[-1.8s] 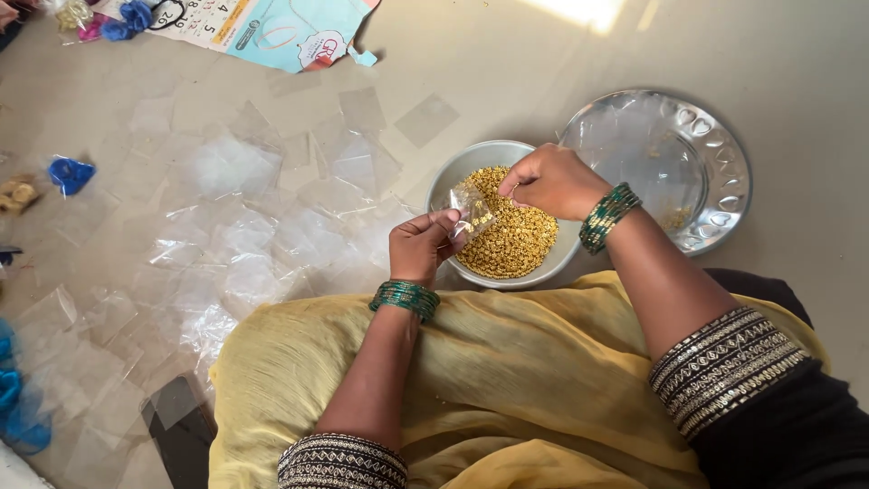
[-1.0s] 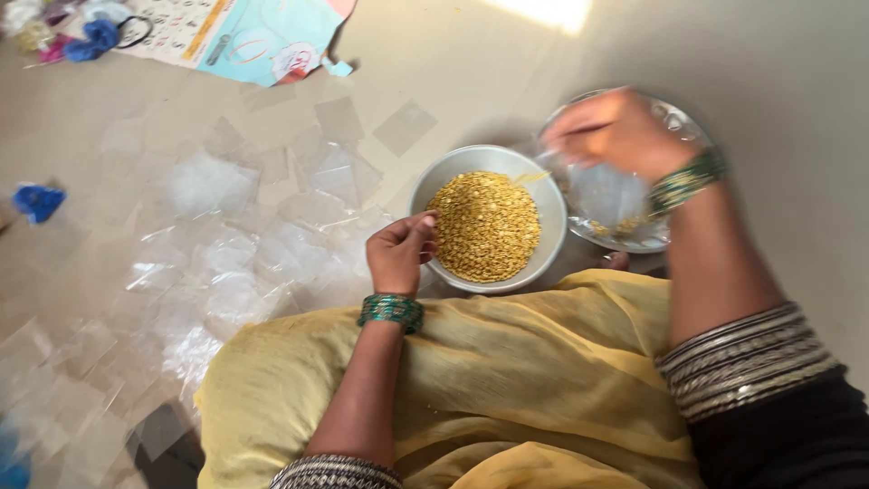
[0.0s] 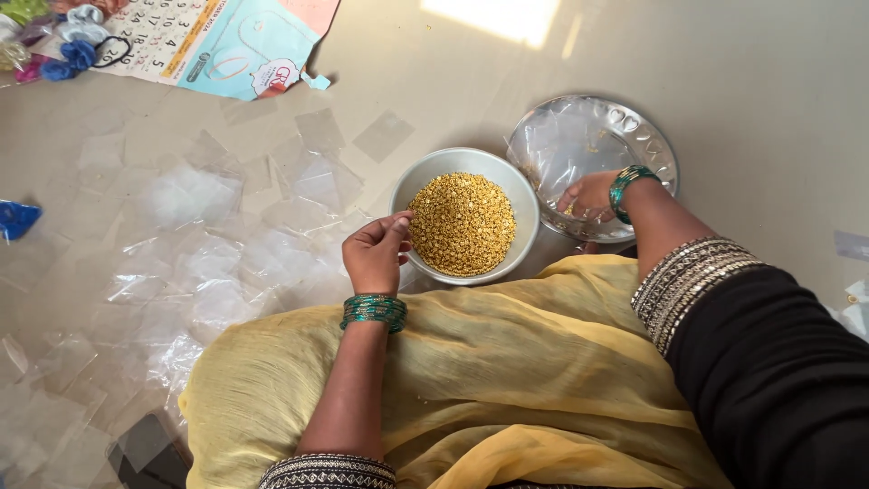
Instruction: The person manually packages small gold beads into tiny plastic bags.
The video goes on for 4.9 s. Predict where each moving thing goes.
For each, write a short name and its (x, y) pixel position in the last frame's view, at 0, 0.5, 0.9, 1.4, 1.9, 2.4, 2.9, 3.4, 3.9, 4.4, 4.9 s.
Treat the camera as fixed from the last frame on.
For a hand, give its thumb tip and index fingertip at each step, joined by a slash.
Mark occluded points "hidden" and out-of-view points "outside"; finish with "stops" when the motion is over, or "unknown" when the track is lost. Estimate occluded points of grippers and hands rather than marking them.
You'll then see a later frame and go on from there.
small clear plastic bag: hidden hidden hidden hidden (375, 243) (437, 229) (437, 198) (444, 218) (436, 219) (423, 224) (422, 223)
left hand: (403, 218)/(411, 216) (370, 191)/(380, 190) (303, 181)/(309, 173) (301, 179)/(308, 172) (311, 184)/(320, 179) (430, 222)/(432, 224) (429, 205)/(426, 226) (435, 214)/(436, 212) (422, 216)/(419, 212) (422, 220)/(413, 218) (420, 219)/(412, 216)
right hand: (575, 217)/(560, 213) (591, 176)/(580, 179) (438, 192)/(424, 191) (348, 275)/(358, 277) (373, 234)/(365, 232) (434, 190)/(421, 180) (449, 178)/(439, 172) (444, 172)/(441, 186) (470, 256)/(477, 242) (470, 182)/(471, 185) (445, 181)/(433, 186)

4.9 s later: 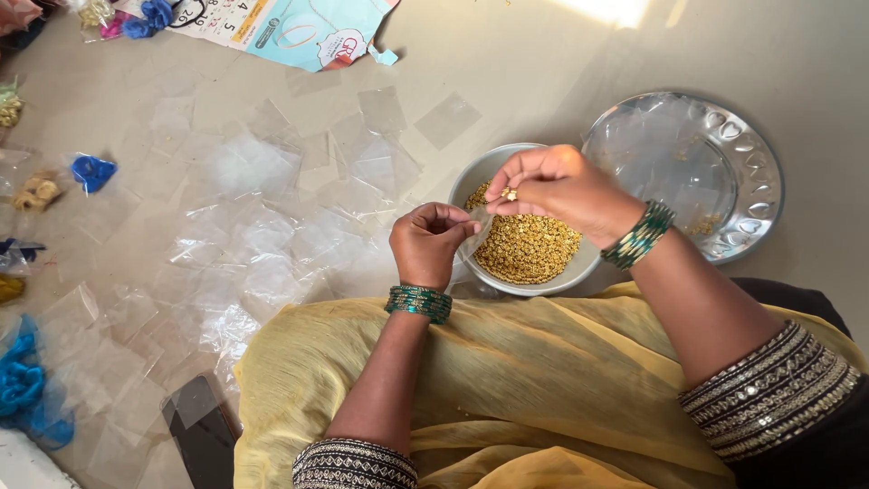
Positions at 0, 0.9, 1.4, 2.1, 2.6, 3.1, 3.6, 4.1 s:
small clear plastic bag: (477, 230) (482, 231) (489, 227) (484, 206) (474, 199) (472, 195) (465, 191) (466, 188)
left hand: (473, 223)/(465, 219) (478, 229)/(472, 222) (470, 219)/(469, 211) (478, 228)/(480, 220) (462, 214)/(460, 216) (465, 217)/(464, 212) (458, 211)/(462, 208) (456, 208)/(464, 204)
right hand: (509, 189)/(494, 193) (506, 204)/(492, 199) (507, 184)/(505, 172) (507, 183)/(500, 184) (505, 267)/(514, 261) (503, 247)/(503, 240) (512, 208)/(505, 204) (500, 188)/(493, 204)

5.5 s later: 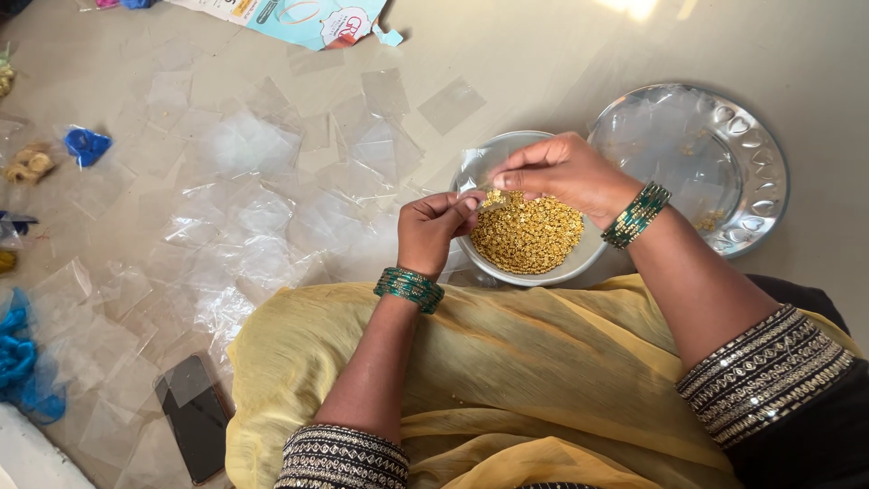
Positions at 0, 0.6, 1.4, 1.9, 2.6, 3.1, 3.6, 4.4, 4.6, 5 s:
small clear plastic bag: (479, 177) (667, 200) hidden hidden hidden hidden hidden hidden hidden hidden
small clear plastic bag: hidden hidden hidden hidden hidden (427, 233) (478, 214) (498, 193) (484, 202) (479, 199)
left hand: (469, 200)/(479, 198) (464, 208)/(472, 200) (350, 167)/(350, 153) (367, 168)/(369, 155) (382, 175)/(387, 165) (387, 168)/(393, 159) (456, 180)/(467, 191) (467, 216)/(456, 165) (473, 211)/(483, 186) (481, 200)/(470, 214)
right hand: (502, 181)/(492, 178) (694, 187)/(688, 195) (409, 276)/(402, 233) (413, 268)/(418, 255) (433, 265)/(432, 264) (431, 249)/(422, 248) (511, 196)/(496, 190) (525, 171)/(515, 172) (515, 187)/(499, 182) (512, 252)/(516, 237)

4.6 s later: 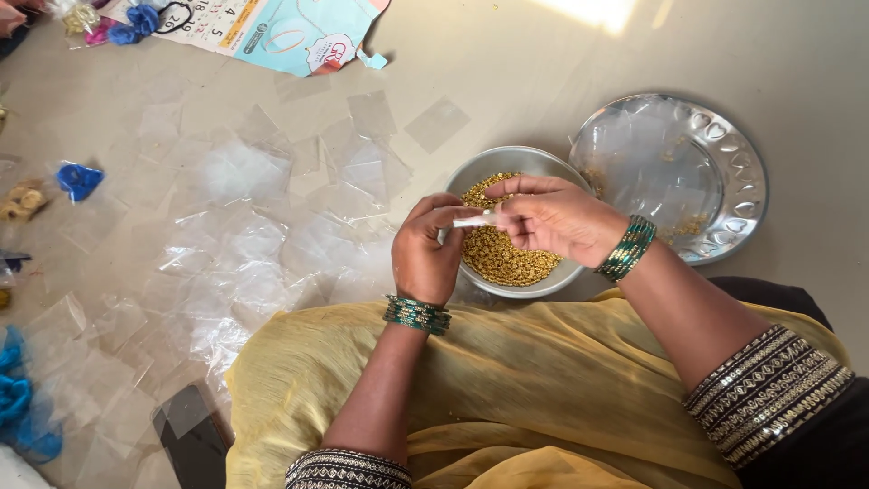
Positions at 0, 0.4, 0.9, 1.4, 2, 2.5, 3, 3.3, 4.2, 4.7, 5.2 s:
small clear plastic bag: (477, 220) (472, 216) (487, 242) (469, 209) (474, 213) (476, 215) (477, 213) (478, 212) (472, 206) stops
left hand: (466, 229)/(475, 205) (473, 217)/(463, 232) (487, 240)/(483, 249) (480, 231)/(476, 220) (473, 226)/(462, 232) (466, 235)/(456, 241) (471, 236)/(460, 239) (470, 233)/(463, 236) (465, 222)/(463, 218) stops
right hand: (506, 203)/(490, 199) (508, 265)/(512, 249) (510, 187)/(502, 196) (490, 198)/(479, 197) (505, 264)/(508, 254) (512, 202)/(503, 194) (498, 207)/(487, 197) (506, 193)/(496, 182) (521, 190)/(513, 189) (522, 182)/(501, 177) (509, 194)/(494, 185)

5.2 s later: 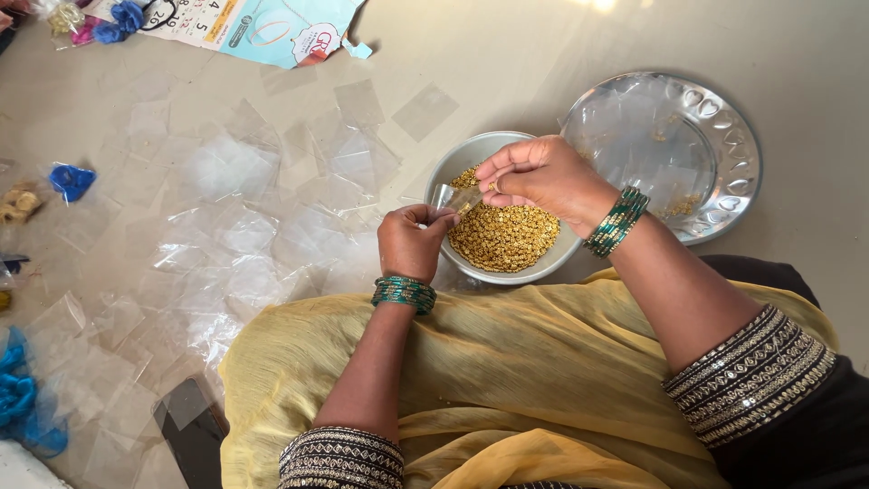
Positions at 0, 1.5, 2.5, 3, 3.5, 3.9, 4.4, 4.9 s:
small clear plastic bag: (458, 201) (593, 138) hidden hidden hidden hidden hidden hidden
small clear plastic bag: hidden hidden (439, 249) (459, 225) (446, 208) (451, 205) (459, 204) (461, 214)
left hand: (454, 216)/(449, 216) (445, 208)/(445, 201) (403, 207)/(413, 184) (391, 183)/(424, 185) (444, 203)/(436, 224) (444, 204)/(442, 198) (447, 213)/(433, 223) (448, 232)/(435, 233)
right hand: (495, 184)/(481, 176) (617, 138)/(610, 137) (582, 155)/(572, 138) (472, 195)/(462, 193) (475, 212)/(465, 181) (484, 190)/(473, 173) (487, 257)/(503, 236) (494, 195)/(485, 187)

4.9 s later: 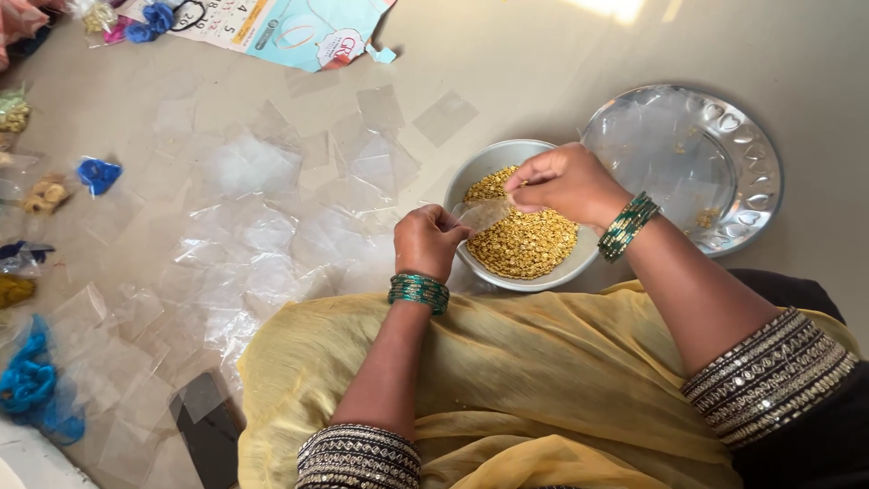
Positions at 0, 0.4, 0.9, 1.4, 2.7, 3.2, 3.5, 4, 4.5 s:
small clear plastic bag: (482, 213) (481, 215) (482, 214) (479, 197) (468, 203) (473, 201) (470, 202) (468, 202) (464, 209)
left hand: (468, 231)/(455, 232) (473, 234)/(460, 234) (475, 234)/(461, 235) (462, 216)/(460, 214) (472, 212)/(471, 207) (463, 210)/(465, 207) (465, 210)/(467, 207) (468, 213)/(468, 209) (470, 218)/(473, 221)
right hand: (516, 195)/(508, 187) (510, 202)/(501, 197) (506, 196)/(495, 190) (530, 169)/(521, 162) (497, 198)/(479, 195) (497, 198)/(488, 197) (494, 197)/(480, 198) (495, 197)/(481, 199) (490, 214)/(474, 207)

